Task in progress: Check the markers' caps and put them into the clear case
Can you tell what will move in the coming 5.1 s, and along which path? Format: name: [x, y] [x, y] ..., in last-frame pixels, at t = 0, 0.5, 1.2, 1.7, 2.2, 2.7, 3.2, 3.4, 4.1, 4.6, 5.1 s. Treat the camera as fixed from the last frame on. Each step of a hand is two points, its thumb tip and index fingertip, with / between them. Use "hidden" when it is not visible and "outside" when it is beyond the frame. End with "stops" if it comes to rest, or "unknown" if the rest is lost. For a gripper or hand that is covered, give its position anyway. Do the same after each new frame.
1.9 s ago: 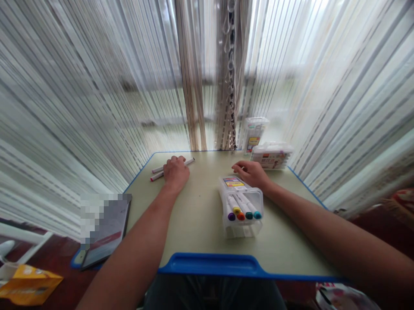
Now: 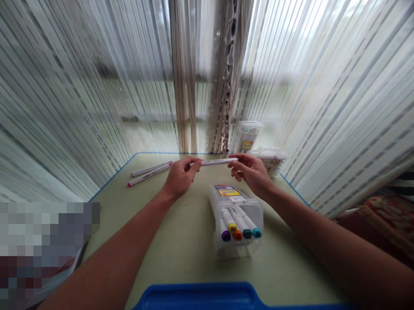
right hand: [230, 162]/[229, 159] [231, 161]/[231, 160] [229, 164]/[229, 163] [228, 165]/[229, 163] [231, 161]/[230, 160] [234, 159]/[230, 157] [238, 158]/[230, 157] [237, 157]/[231, 156] [230, 163]/[230, 161] [232, 158]/[230, 160] [236, 157]/[230, 157]

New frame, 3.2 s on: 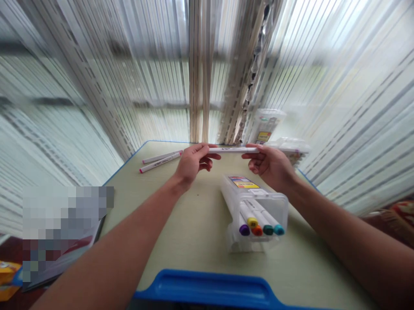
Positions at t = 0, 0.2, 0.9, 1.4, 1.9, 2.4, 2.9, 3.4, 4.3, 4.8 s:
left hand: [212, 147]/[217, 149] [214, 148]/[218, 149] [225, 154]/[220, 154] [219, 150]/[218, 151] [210, 147]/[216, 149] [208, 147]/[216, 149] [219, 150]/[216, 151] [224, 154]/[218, 154] [217, 148]/[216, 151] [211, 145]/[215, 148]
right hand: [255, 148]/[247, 146] [255, 147]/[247, 146] [247, 152]/[246, 152] [251, 147]/[246, 150] [254, 147]/[246, 146] [255, 146]/[247, 147] [251, 147]/[248, 150] [247, 151]/[246, 152] [251, 147]/[246, 149] [254, 147]/[247, 146]

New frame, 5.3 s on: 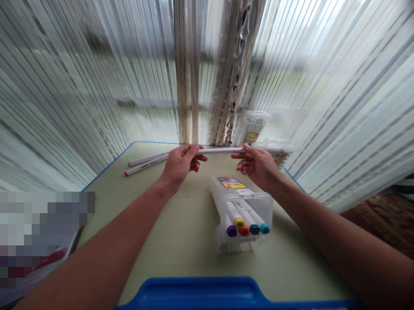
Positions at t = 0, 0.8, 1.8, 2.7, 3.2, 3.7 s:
left hand: [201, 146]/[204, 150] [211, 153]/[206, 153] [209, 151]/[207, 152] [200, 147]/[205, 149] [202, 147]/[207, 150] [208, 150]/[207, 152]
right hand: [241, 145]/[237, 149] [235, 152]/[235, 153] [236, 150]/[236, 154] [242, 149]/[235, 149] [241, 146]/[236, 148] [238, 149]/[237, 150]

